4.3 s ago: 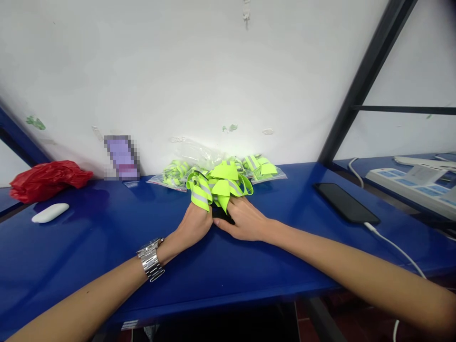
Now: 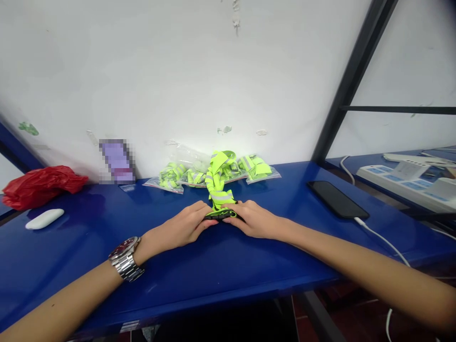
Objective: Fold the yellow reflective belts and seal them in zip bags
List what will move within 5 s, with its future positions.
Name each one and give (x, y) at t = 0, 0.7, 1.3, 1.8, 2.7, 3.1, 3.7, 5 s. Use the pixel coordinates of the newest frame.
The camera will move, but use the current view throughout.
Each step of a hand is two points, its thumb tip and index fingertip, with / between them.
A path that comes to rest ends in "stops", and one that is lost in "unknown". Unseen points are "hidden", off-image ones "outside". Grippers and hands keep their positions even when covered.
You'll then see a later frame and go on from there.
yellow reflective belt: (220, 188) (220, 192) (221, 191) (219, 191) (220, 193) (219, 192) (221, 193) (212, 206)
left hand: (215, 222)/(215, 221) (213, 205)/(208, 214) (213, 207)/(211, 213) (215, 222)/(218, 208) (210, 202)/(205, 205) (211, 194)/(211, 198) (214, 213)/(215, 205) (206, 202)/(207, 205)
right hand: (225, 221)/(220, 213) (225, 211)/(229, 214) (227, 224)/(228, 213) (226, 214)/(228, 213) (222, 226)/(215, 192) (224, 213)/(220, 195) (222, 211)/(218, 193) (217, 197)/(217, 195)

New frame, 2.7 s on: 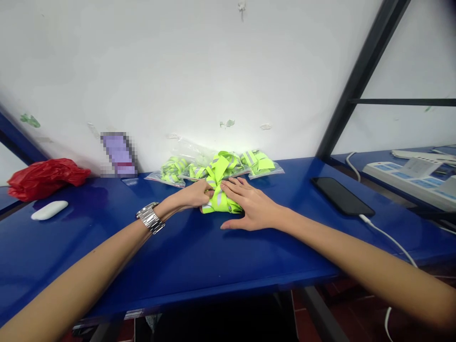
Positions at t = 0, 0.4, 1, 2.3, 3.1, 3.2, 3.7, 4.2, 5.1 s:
yellow reflective belt: (222, 188) (221, 187) (223, 187) (214, 200) (212, 195) (212, 195) (209, 209) (213, 201) (210, 195)
left hand: (212, 196)/(206, 200) (213, 189)/(212, 193) (215, 208)/(216, 200) (207, 197)/(209, 199) (200, 211)/(215, 190) (206, 216)/(214, 189) (201, 216)/(210, 204) (212, 195)/(212, 189) (206, 182)/(213, 177)
right hand: (223, 221)/(217, 187) (225, 208)/(222, 190) (224, 206)/(219, 188) (219, 192)/(219, 189) (217, 213)/(216, 196) (216, 212)/(215, 196) (216, 215)/(223, 217) (217, 182)/(223, 193) (210, 213)/(211, 187)

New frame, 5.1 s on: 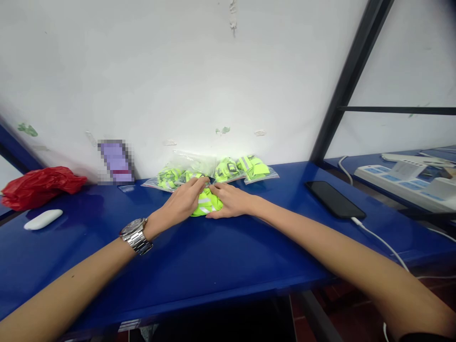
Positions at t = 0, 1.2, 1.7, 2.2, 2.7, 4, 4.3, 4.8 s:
yellow reflective belt: (207, 201) (211, 188) (220, 196) (221, 203) (222, 188) (232, 177) (229, 181) (224, 187)
clear zip bag: (192, 160) (192, 160) (192, 160) (192, 160) (192, 160) (183, 209) (168, 198) (170, 195)
left hand: (203, 188)/(209, 183) (193, 192)/(204, 183) (206, 198)/(215, 189) (206, 209)/(221, 191) (205, 195)/(208, 167) (211, 218)/(212, 171) (205, 212)/(203, 167) (209, 212)/(212, 171)
right hand: (207, 219)/(207, 193) (215, 181)/(218, 175) (226, 185)/(214, 185) (214, 212)/(210, 199) (220, 195)/(221, 181) (228, 181)/(234, 173) (227, 187)/(234, 172) (224, 199)/(224, 185)

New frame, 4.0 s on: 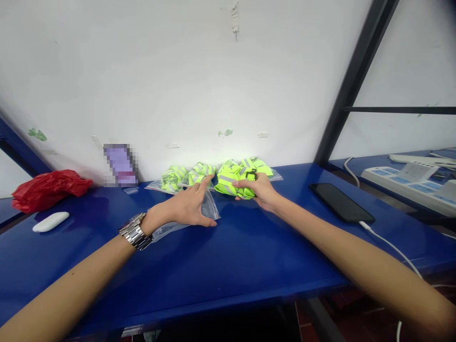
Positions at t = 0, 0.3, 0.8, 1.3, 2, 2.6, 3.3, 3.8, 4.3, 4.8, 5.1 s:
yellow reflective belt: (235, 181) (232, 184) (227, 190) (225, 200) (220, 198) (218, 200) (227, 196) (193, 201) (187, 205) (194, 201) (206, 210)
clear zip bag: (187, 213) (171, 202) (173, 199) (180, 204) (201, 194) (196, 186) (200, 193) (202, 208) (200, 207) (205, 196) (208, 197)
left hand: (214, 222)/(215, 174) (208, 215)/(206, 170) (213, 215)/(215, 174) (215, 220)/(216, 175) (219, 208)/(214, 176) (206, 201)/(203, 207) (222, 221)/(227, 184) (228, 223)/(235, 192) (230, 217)/(238, 198) (231, 208)/(229, 179) (236, 188)/(211, 165)
right hand: (232, 185)/(237, 176) (230, 190)/(237, 175) (227, 202)/(227, 189) (222, 213)/(226, 191) (220, 214)/(222, 193) (225, 210)/(216, 185) (217, 207)/(220, 189) (216, 211)/(220, 209) (216, 213)/(221, 211) (216, 195)/(221, 185) (223, 188)/(224, 191)

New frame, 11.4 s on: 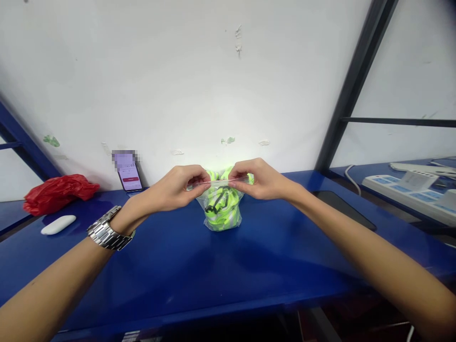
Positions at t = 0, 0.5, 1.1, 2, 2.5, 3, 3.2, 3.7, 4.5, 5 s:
yellow reflective belt: (222, 208) (221, 209) (220, 208) (219, 209) (220, 209) (220, 210) (219, 210) (219, 209) (218, 207) (196, 216)
clear zip bag: (221, 205) (221, 206) (219, 206) (219, 206) (220, 207) (219, 208) (218, 208) (218, 207) (216, 203) (199, 217)
left hand: (209, 186)/(207, 188) (212, 187)/(211, 189) (208, 186)/(208, 190) (213, 187)/(210, 190) (212, 187)/(211, 191) (212, 190)/(211, 196) (213, 191)/(212, 195) (212, 188)/(210, 194) (195, 184)/(190, 191) (189, 230)/(199, 219)
right hand: (233, 185)/(233, 189) (225, 186)/(226, 190) (227, 184)/(226, 187) (228, 184)/(227, 187) (230, 184)/(230, 188) (227, 187)/(228, 192) (229, 186)/(229, 192) (227, 187)/(226, 188) (232, 183)/(241, 188) (208, 192)/(212, 205)

